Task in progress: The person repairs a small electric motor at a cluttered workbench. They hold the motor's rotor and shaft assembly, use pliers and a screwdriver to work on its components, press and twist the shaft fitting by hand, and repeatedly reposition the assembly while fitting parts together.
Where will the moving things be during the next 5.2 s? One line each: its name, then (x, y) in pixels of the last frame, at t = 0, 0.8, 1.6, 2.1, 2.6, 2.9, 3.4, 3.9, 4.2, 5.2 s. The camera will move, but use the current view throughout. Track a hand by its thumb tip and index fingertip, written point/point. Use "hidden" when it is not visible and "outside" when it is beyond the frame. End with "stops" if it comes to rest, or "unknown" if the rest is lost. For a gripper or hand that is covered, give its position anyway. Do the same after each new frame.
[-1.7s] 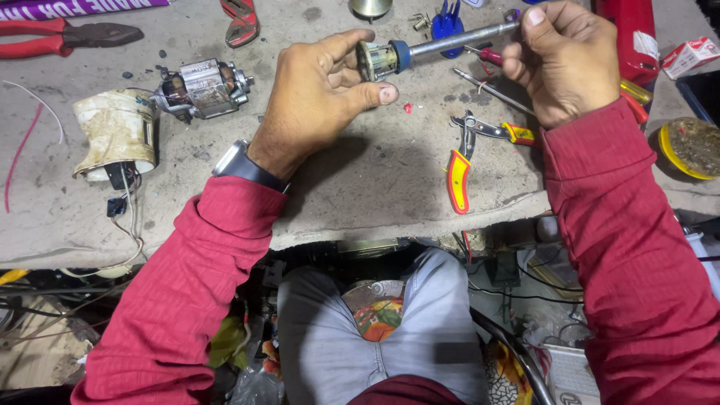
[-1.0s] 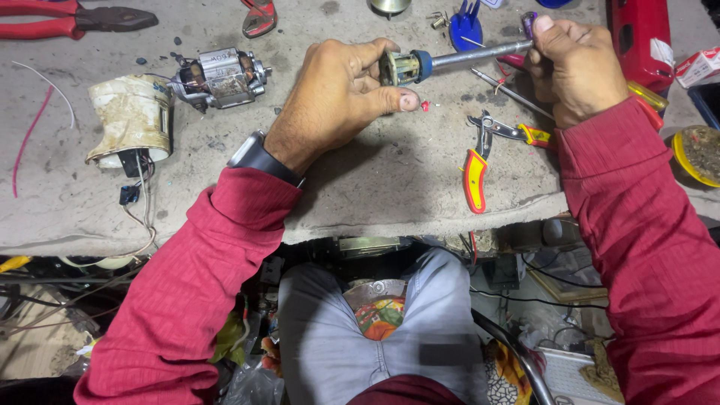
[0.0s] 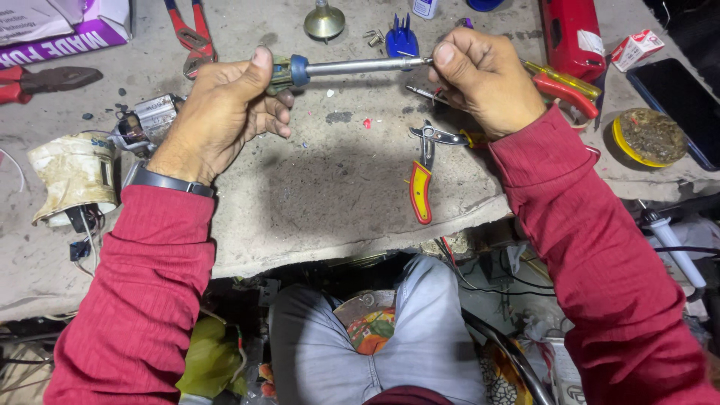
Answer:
metal shaft assembly with plastic flange and blue collar: (343, 68) (345, 66) (368, 64) (373, 68) (370, 67) (387, 85) (393, 90) (376, 70) stops
left hand: (263, 54)/(291, 85) (253, 45)/(289, 72) (327, 99)/(309, 27) (332, 107)/(316, 59) (347, 112)/(318, 38) (375, 133)/(342, 52) (376, 142)/(348, 69) (350, 115)/(318, 53) (350, 116)/(320, 57) (328, 119)/(315, 61)
right hand: (440, 51)/(439, 76) (434, 58)/(435, 63) (451, 50)/(450, 65) (454, 44)/(461, 66) (441, 36)/(446, 62) (437, 42)/(435, 68) (436, 47)/(438, 64) (447, 30)/(449, 54) (446, 30)/(450, 56) (456, 21)/(457, 34)

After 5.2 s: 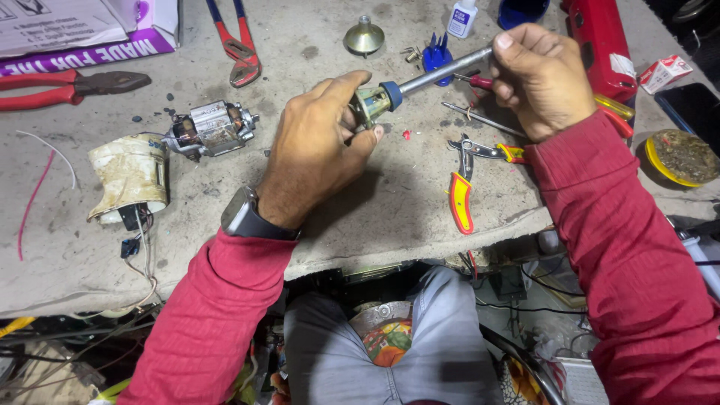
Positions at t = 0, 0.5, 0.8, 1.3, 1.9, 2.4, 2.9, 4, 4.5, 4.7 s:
metal shaft assembly with plastic flange and blue collar: (419, 83) (410, 111) (412, 121) (405, 118) (400, 100) (409, 108) (405, 110) (404, 117) (404, 104) (406, 104)
left hand: (377, 131)/(371, 75) (373, 144)/(370, 101) (379, 145)/(384, 107) (350, 135)/(355, 96) (341, 122)/(343, 86) (355, 125)/(358, 99) (349, 100)/(359, 105) (352, 102)/(362, 116) (346, 90)/(366, 92) (362, 112)/(368, 89)
right hand: (500, 41)/(499, 54) (401, 147)/(417, 84) (391, 144)/(389, 106) (410, 143)/(420, 102) (444, 111)/(453, 92) (435, 111)/(458, 94) (431, 114)/(456, 113) (426, 122)/(449, 125) (435, 108)/(444, 112) (436, 108)/(445, 109)

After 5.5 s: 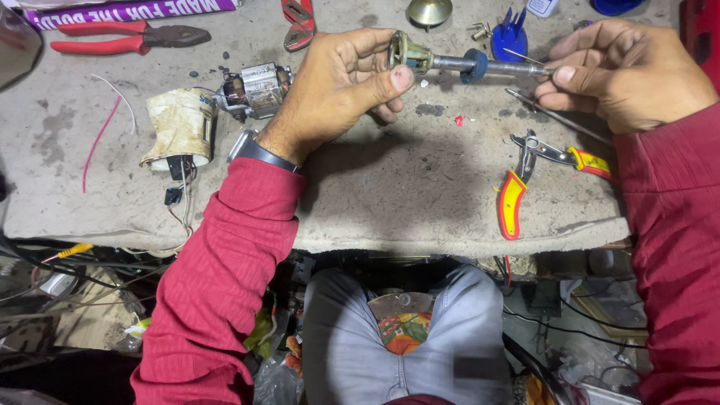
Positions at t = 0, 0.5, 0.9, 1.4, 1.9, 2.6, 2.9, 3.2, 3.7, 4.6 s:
metal shaft assembly with plastic flange and blue collar: (468, 64) (468, 65) (469, 61) (469, 60) (555, 99) (556, 112) (553, 106) (523, 62) (492, 35) (453, 61)
left hand: (408, 74)/(412, 43) (410, 79)/(413, 47) (404, 77)/(409, 38) (401, 83)/(399, 31) (570, 150)/(555, 54) (561, 185)/(560, 113) (554, 178)/(560, 106) (474, 127)/(481, 59) (413, 83)/(413, 23) (388, 69)/(386, 14)
right hand: (560, 69)/(559, 57) (563, 60)/(581, 50) (569, 49)/(588, 42) (569, 46)/(582, 41) (545, 51)/(550, 40) (561, 41)/(567, 27) (560, 34)/(569, 30) outside outside (536, 79)/(533, 66)

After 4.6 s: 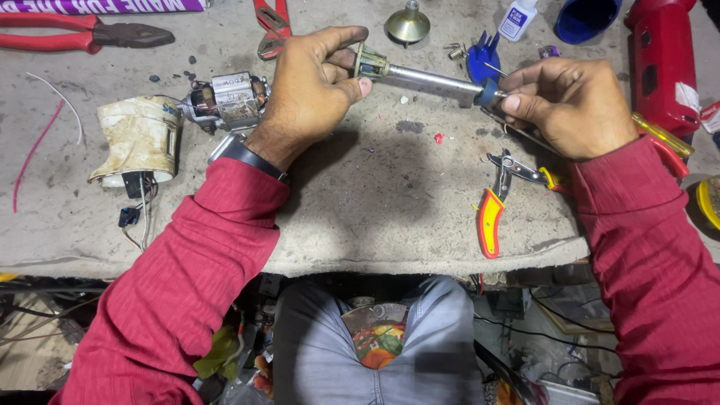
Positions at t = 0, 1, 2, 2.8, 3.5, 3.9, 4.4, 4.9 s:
left hand: (366, 84)/(364, 29) (378, 92)/(372, 40) (376, 88)/(365, 28) (363, 92)/(361, 50) (374, 100)/(366, 55) (378, 112)/(370, 57) (378, 108)/(371, 62) (378, 108)/(372, 63)
right hand: (507, 102)/(504, 88) (495, 116)/(507, 103) (500, 97)/(494, 120) (501, 101)/(501, 109) (504, 99)/(503, 101) (508, 102)/(508, 94) (519, 77)/(515, 100) (507, 101)/(511, 95)

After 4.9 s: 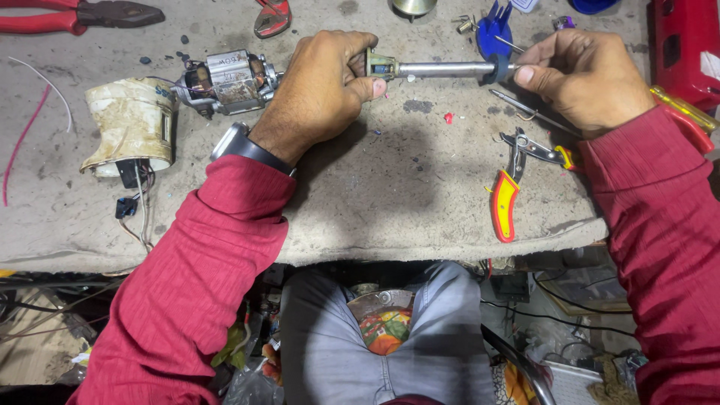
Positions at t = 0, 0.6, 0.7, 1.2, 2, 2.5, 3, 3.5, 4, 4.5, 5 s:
metal shaft assembly with plastic flange and blue collar: (441, 70) (440, 72) (439, 72) (440, 69) (439, 75) (439, 75) (438, 77) (442, 75) (434, 83) (433, 71) (433, 71)
left hand: (384, 86)/(376, 38) (380, 92)/(373, 40) (380, 92)/(373, 39) (380, 92)/(373, 38) (375, 93)/(369, 40) (375, 93)/(369, 41) (375, 90)/(368, 39) (373, 91)/(368, 41) (372, 88)/(365, 39) (366, 84)/(361, 44) (366, 85)/(360, 43)
right hand: (519, 76)/(523, 69) (518, 77)/(519, 76) (519, 70)/(519, 81) (521, 57)/(519, 86) (519, 74)/(523, 84) (520, 77)/(521, 76) (513, 87)/(519, 74) (515, 86)/(530, 77) (507, 105)/(507, 90) (519, 72)/(524, 77) (523, 58)/(521, 90)

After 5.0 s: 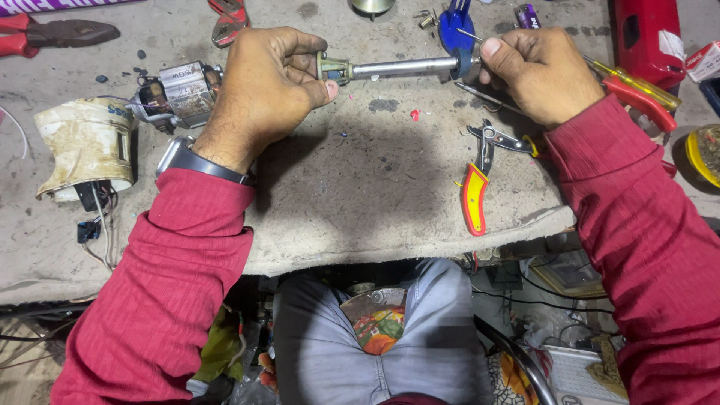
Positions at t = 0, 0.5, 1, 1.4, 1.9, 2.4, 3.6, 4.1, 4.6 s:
metal shaft assembly with plastic flange and blue collar: (397, 68) (398, 69) (400, 79) (401, 76) (414, 75) (419, 85) (418, 82) (415, 82) (393, 87)
left hand: (331, 87)/(321, 45) (332, 86)/(320, 42) (338, 87)/(327, 44) (350, 103)/(333, 38) (351, 106)/(339, 50) (371, 116)/(362, 59) (376, 117)/(364, 64) (377, 116)/(357, 63) (381, 114)/(361, 64)
right hand: (484, 49)/(487, 80) (479, 67)/(480, 69) (460, 100)/(450, 64) (470, 87)/(457, 56) (464, 91)/(462, 47) (422, 108)/(432, 66) (403, 119)/(404, 49) (409, 111)/(416, 70) (405, 102)/(399, 87)

